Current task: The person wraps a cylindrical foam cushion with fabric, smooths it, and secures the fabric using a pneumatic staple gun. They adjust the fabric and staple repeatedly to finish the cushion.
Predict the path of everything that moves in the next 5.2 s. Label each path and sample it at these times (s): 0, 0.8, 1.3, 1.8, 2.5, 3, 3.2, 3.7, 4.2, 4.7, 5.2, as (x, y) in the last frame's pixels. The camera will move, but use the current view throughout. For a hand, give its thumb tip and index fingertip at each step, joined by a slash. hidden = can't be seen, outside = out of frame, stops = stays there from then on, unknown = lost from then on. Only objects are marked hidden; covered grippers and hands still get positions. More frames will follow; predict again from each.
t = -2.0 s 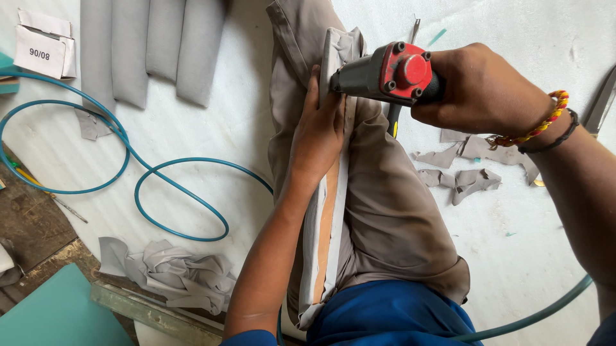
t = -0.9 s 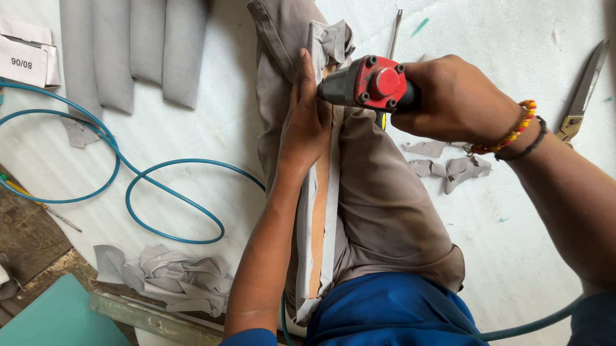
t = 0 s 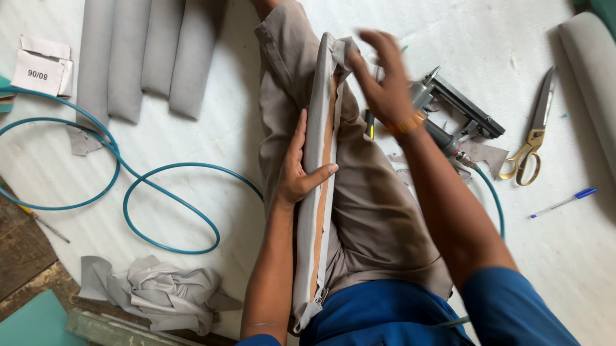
long grey fabric-wrapped cushion with wooden back: (318, 183) (313, 156) (319, 160) (318, 172) (324, 176) (324, 178) (323, 176) (325, 169) (323, 170) (326, 152) (318, 134)
grey and red pneumatic staple gun: (447, 113) (447, 113) (447, 113) (447, 113) (417, 111) (378, 117) (408, 102) (370, 130) (456, 110) stops
left hand: (333, 171)/(307, 115) (294, 126)/(298, 96) (317, 134)/(308, 95) (323, 139)/(323, 98) (331, 139)/(336, 105) (332, 138)/(338, 114) (329, 139)/(336, 106) (325, 139)/(313, 95) (335, 174)/(312, 128) (341, 163)/(309, 112) (337, 152)/(296, 95)
right hand: (358, 62)/(359, 41) (302, 26)/(311, 52) (305, 24)/(311, 45) (416, 92)/(429, 88) (424, 143)/(421, 122) (401, 143)/(402, 130) (416, 131)/(417, 119) (392, 154)/(385, 127) (442, 134)/(445, 115) (325, 13)/(336, 3) (307, 16)/(306, 23)

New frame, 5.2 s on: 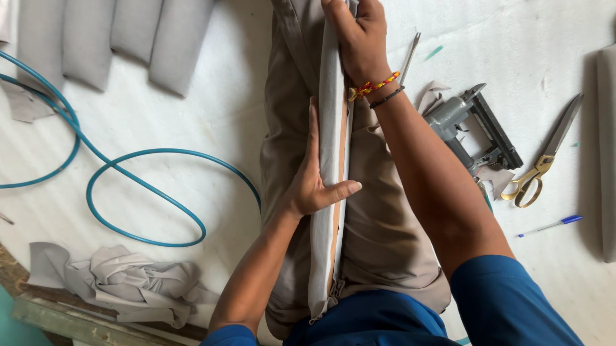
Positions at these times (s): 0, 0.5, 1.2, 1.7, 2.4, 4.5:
long grey fabric-wrapped cushion with wooden back: (332, 154) (337, 145) (341, 151) (341, 160) (344, 165) (331, 150)
grey and red pneumatic staple gun: (470, 130) (470, 130) (465, 125) (478, 125) (416, 123) (473, 134)
left hand: (357, 185)/(311, 104) (343, 157)/(317, 108) (345, 152)/(334, 105) (344, 157)/(350, 114) (347, 156)/(353, 123) (345, 167)/(331, 123)
right hand: (334, 1)/(331, 8) (339, 15)/(339, 21) (439, 130)/(467, 125) (467, 156)/(477, 139) (431, 160)/(434, 142) (373, 57)/(367, 53)

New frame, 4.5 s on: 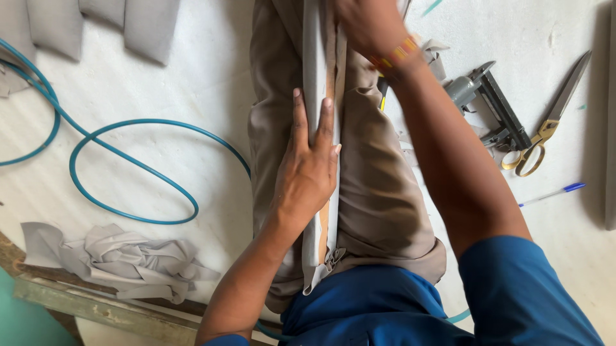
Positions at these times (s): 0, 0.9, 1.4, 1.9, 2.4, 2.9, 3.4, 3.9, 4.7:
long grey fabric-wrapped cushion with wooden back: (322, 125) (333, 129) (328, 128) (332, 140) (335, 131) (326, 129) (322, 123) (323, 112) (320, 113)
grey and red pneumatic staple gun: (483, 108) (475, 111) (392, 118) (499, 91) (486, 121) (492, 122) (492, 122) (492, 122) (497, 98)
left hand: (338, 145)/(323, 96) (341, 146)/(339, 103) (341, 138)/(338, 109) (341, 151)/(323, 111) (346, 201)/(312, 146) (343, 184)/(303, 123) (332, 170)/(299, 111) (328, 156)/(307, 105) (327, 155)/(316, 107)
right hand: (368, 16)/(361, 10) (471, 149)/(477, 128) (418, 155)/(429, 141) (481, 139)/(512, 106) (459, 142)/(481, 130) outside unknown

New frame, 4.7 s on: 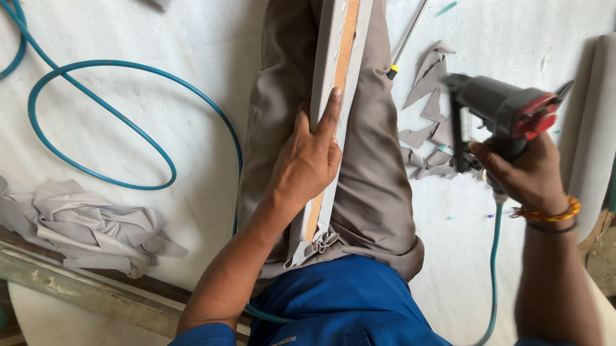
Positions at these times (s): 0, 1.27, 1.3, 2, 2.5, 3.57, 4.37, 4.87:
long grey fabric-wrapped cushion with wooden back: (334, 96) (340, 96) (340, 90) (364, 74) (345, 87) (369, 65) (354, 66) (350, 91)
grey and red pneumatic staple gun: (497, 113) (477, 128) (476, 129) (463, 130) (465, 131) (478, 127) stops
left hand: (332, 141)/(333, 88) (347, 172)/(317, 114) (347, 175)/(318, 115) (362, 174)/(336, 120) (347, 173)/(316, 108) (347, 146)/(336, 87) (317, 153)/(322, 88) (349, 178)/(327, 103)
right hand: (479, 154)/(488, 134) (454, 154)/(472, 137) (454, 154)/(472, 137) (433, 152)/(451, 141) (431, 155)/(452, 144) (378, 114)/(381, 98) (352, 128)/(356, 116) (355, 1)/outside

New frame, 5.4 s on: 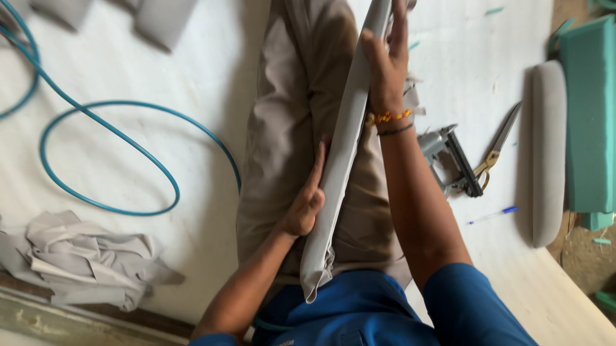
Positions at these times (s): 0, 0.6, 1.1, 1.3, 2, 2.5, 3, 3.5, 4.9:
long grey fabric-wrapped cushion with wooden back: (346, 135) (342, 132) (340, 136) (341, 133) (350, 126) (352, 130) (349, 128) (355, 131) (357, 145)
grey and red pneumatic staple gun: (448, 160) (448, 160) (448, 160) (448, 160) (437, 157) (460, 156) (404, 178) (441, 152) (446, 153)
left hand: (322, 198)/(319, 144) (331, 188)/(325, 146) (345, 192)/(336, 147) (342, 192)/(342, 149) (345, 187)/(355, 147) (340, 183)/(352, 144) (342, 182)/(350, 148) (355, 188)/(338, 146) (353, 219)/(335, 150)
right hand: (367, 38)/outside (354, 38)/(357, 33) (353, 41)/(356, 42) (352, 42)/(357, 42) (414, 180)/(437, 168) (452, 183)/(457, 167) (420, 201)/(408, 162) (435, 180)/(450, 164) (377, 44)/(388, 34)

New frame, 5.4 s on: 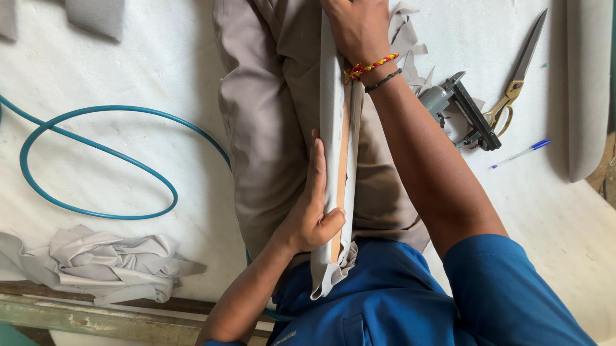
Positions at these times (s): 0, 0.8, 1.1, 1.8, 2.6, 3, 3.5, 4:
long grey fabric-wrapped cushion with wooden back: (338, 120) (359, 109) (366, 112) (368, 118) (337, 100) (333, 98) (346, 83) (339, 85)
grey and red pneumatic staple gun: (456, 113) (456, 113) (435, 121) (411, 175) (442, 149) (420, 147) stops
left hand: (337, 207)/(316, 140) (348, 193)/(348, 145) (350, 197)/(351, 147) (355, 195)/(356, 156) (345, 167)/(308, 118) (351, 192)/(312, 144) (345, 202)/(314, 158) (343, 210)/(309, 160)
right hand: outside (423, 107)/(447, 101) (409, 145)/(436, 133) (432, 207)/(430, 191) (423, 171)/(441, 158) (421, 115)/(423, 106) (351, 155)/(340, 118) outside

